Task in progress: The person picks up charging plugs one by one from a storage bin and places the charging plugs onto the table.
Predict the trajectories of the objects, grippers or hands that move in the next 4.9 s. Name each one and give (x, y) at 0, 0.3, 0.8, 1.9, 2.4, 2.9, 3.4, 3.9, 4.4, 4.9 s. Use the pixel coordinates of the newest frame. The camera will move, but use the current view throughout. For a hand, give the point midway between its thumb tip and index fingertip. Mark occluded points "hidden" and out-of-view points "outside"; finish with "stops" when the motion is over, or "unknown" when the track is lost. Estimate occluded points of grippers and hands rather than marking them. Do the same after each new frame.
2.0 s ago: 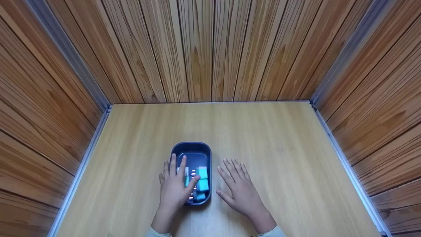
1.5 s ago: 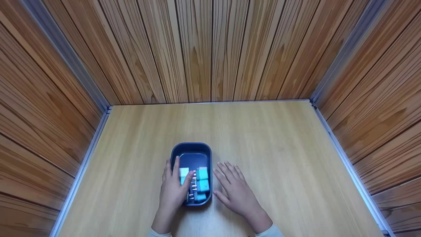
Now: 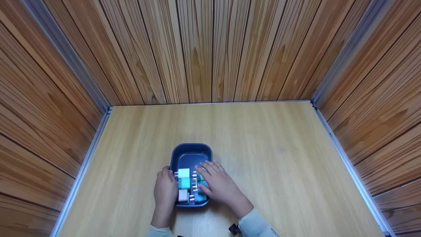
teal charging plug: (201, 176) (201, 176) (200, 176) (201, 175) (201, 176) (201, 176) (201, 176) (202, 175) (203, 172) (206, 168)
right hand: (199, 177) (199, 175) (199, 174) (199, 175) (200, 176) (200, 176) (201, 176) (201, 176) (204, 171) (208, 166)

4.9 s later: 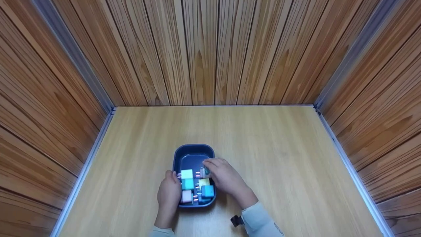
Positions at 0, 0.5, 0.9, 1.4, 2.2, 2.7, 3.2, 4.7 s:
teal charging plug: (207, 170) (211, 166) (215, 163) (218, 160) stops
right hand: (209, 168) (213, 164) (216, 161) (220, 157) stops

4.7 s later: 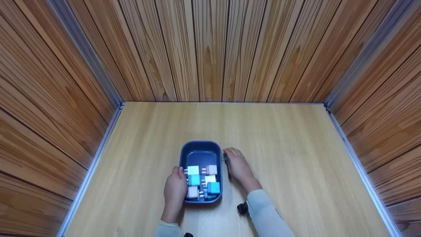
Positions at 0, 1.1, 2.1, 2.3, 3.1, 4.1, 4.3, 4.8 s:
blue charging plug: (214, 188) (213, 187) (210, 188) (210, 189) (209, 186) (210, 179) (213, 176) (220, 170)
right hand: (229, 154) (213, 181) (212, 187) (212, 186) (211, 184) (212, 175) (215, 173) (223, 167)

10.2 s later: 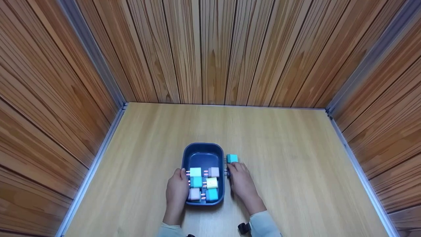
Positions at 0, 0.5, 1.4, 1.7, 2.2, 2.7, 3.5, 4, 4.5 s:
right hand: (233, 169) (233, 168) (233, 165) (229, 163) (222, 164) (212, 170) stops

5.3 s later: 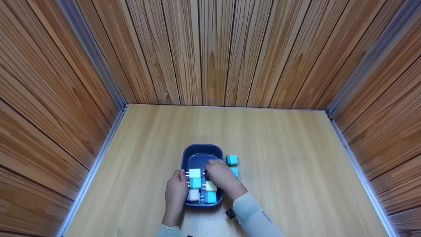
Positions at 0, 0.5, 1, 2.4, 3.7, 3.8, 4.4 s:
pink charging plug: (209, 174) (209, 174) (209, 174) (215, 172) (230, 173) stops
right hand: (208, 170) (208, 170) (209, 170) (214, 167) (232, 167) (234, 168) (234, 173)

